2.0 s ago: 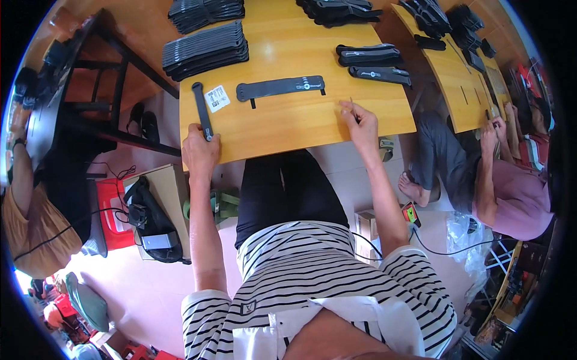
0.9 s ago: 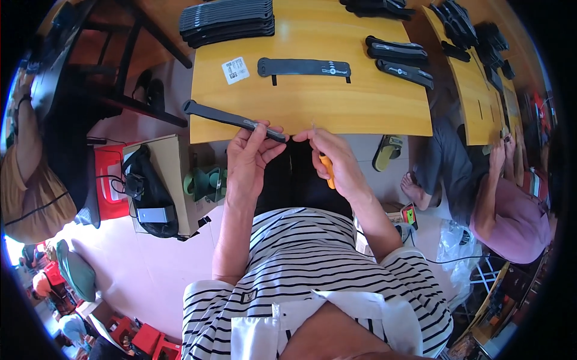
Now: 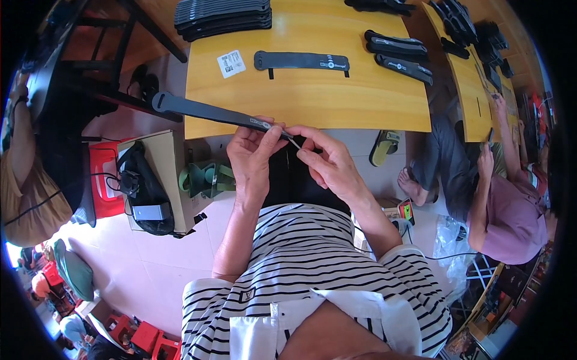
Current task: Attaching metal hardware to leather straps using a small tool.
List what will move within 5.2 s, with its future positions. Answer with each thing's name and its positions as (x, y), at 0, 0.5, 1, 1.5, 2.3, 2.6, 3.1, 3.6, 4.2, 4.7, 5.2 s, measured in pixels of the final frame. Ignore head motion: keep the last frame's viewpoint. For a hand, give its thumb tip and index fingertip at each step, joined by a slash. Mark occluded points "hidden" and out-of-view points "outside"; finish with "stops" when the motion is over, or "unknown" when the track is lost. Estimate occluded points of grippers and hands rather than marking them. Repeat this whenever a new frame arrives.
stack of black straps with white logo: (221, 115) (213, 131) (254, 196) (270, 203) (229, 123) (241, 120) (241, 120) (258, 120) (263, 123) stops
small orange-handled metal tool: (302, 151) (309, 161) (312, 172) (303, 169) (318, 161) (316, 165) (313, 164) (314, 167) stops
left hand: (276, 128)/(271, 120) (281, 132)/(273, 120) (288, 144)/(281, 131) (291, 142)/(282, 132) (270, 131)/(273, 122) (265, 132)/(273, 126) (265, 133)/(275, 128) (267, 134)/(285, 141) (288, 158)/(282, 164) (286, 162)/(280, 167) (279, 163)/(277, 172)
right hand: (301, 152)/(291, 131) (300, 153)/(290, 132) (298, 150)/(287, 125) (292, 141)/(285, 122) (302, 147)/(304, 143) (299, 153)/(304, 149) (300, 155)/(302, 142) (300, 163)/(284, 149) (301, 161)/(282, 147) (298, 162)/(280, 152) (296, 160)/(278, 151)

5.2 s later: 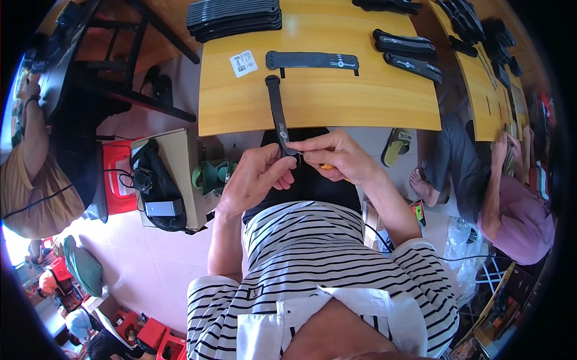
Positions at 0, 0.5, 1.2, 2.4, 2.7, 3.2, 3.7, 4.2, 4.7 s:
stack of black straps with white logo: (279, 117) (278, 117) (328, 110) (302, 62) (221, 92) (232, 76) stops
single black strap with white logo: hidden hidden hidden outside outside (372, 2) (300, 116) (317, 106) (313, 70)
small orange-handled metal tool: (324, 166) (321, 158) hidden outside outside (453, 29) (390, 126) (389, 129) (381, 79)
left hand: (291, 158)/(289, 168) (275, 161)/(273, 172) (317, 133)/(314, 155) (258, 121)/(270, 142) (215, 119)/(229, 130) (234, 125)/(245, 132) (285, 104)/(305, 102) (269, 101)/(275, 95) (267, 68)/(265, 66)
right hand: (308, 156)/(290, 147) (295, 175)/(297, 153) (326, 116)/(332, 134) outside unknown

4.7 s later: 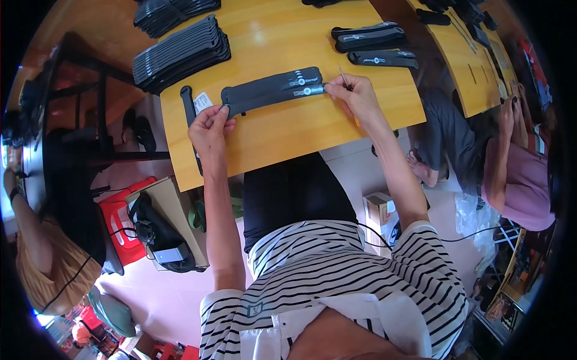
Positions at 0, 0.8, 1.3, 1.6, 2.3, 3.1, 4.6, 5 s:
small orange-handled metal tool: (348, 87) (340, 82) (338, 81) (341, 81) (338, 80) (335, 79) (333, 78) (332, 75)

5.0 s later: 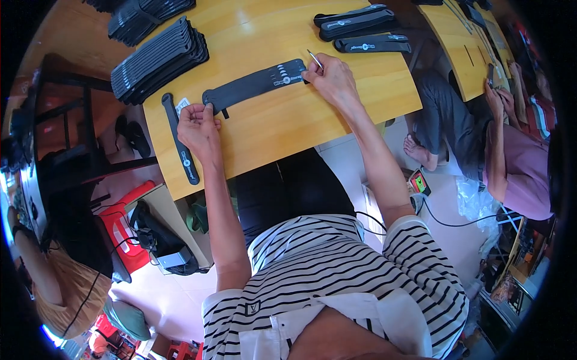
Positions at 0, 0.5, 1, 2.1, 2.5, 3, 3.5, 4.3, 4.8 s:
stack of black straps with white logo: (178, 138) (178, 138) (178, 138) (178, 138) (178, 138) (178, 138) (178, 138) (180, 169) (178, 182)
small orange-handled metal tool: (318, 65) (324, 60) (314, 59) (302, 64) (299, 65) (299, 53) hidden hidden hidden
left hand: (209, 104)/(207, 109) (262, 99)/(237, 76) (301, 107)/(269, 70) unknown
right hand: (308, 73)/(317, 75) (308, 64)/(317, 62) (298, 71)/(310, 60) (259, 44)/(263, 40) (256, 49)/(259, 45) (277, 42)/(279, 38) (303, 39)/(305, 30) outside outside

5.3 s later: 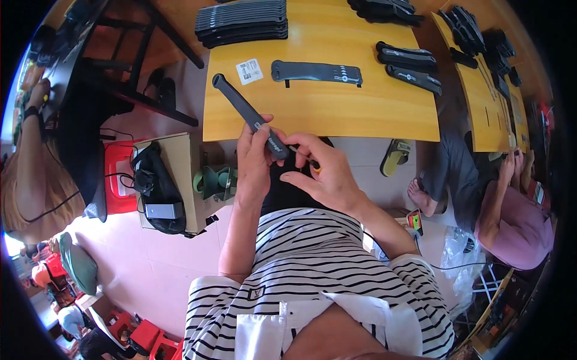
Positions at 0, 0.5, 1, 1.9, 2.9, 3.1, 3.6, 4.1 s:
stack of black straps with white logo: (250, 115) (258, 119) (255, 119) (254, 114) (249, 133) (248, 141) (247, 162) (251, 174)
small orange-handled metal tool: (314, 166) (334, 168) (326, 158) (332, 168) (328, 154) (331, 164) (320, 151) (316, 147)
left hand: (261, 124)/(271, 117) (285, 134)/(291, 128) (290, 133)/(293, 123) (295, 129)/(297, 118) (301, 129)/(299, 120) (302, 132)/(299, 122) (299, 136)/(296, 128) (296, 137)/(295, 130)
right hand: (287, 171)/(289, 142) (326, 138)/(310, 137) (317, 154)/(308, 129) (325, 160)/(316, 133) (326, 153)/(318, 128) (326, 153)/(318, 128) (319, 155)/(315, 128) (316, 152)/(313, 126)

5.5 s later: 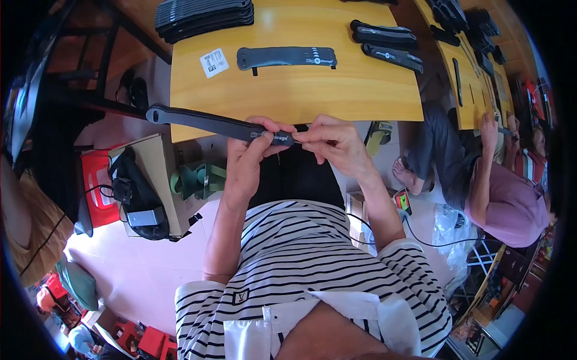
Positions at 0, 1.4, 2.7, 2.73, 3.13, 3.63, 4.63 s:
stack of black straps with white logo: (222, 126) (232, 120) (239, 103) (238, 103) (280, 95) (317, 91) (327, 55)
small orange-handled metal tool: (311, 146) hidden (300, 167) (301, 167) (318, 142) (348, 135) outside
right hand: (304, 146)/(294, 136) (293, 146)/(274, 131) (284, 153)/(264, 141) (284, 153)/(265, 141) (297, 146)/(305, 149) (336, 97)/(342, 119) outside

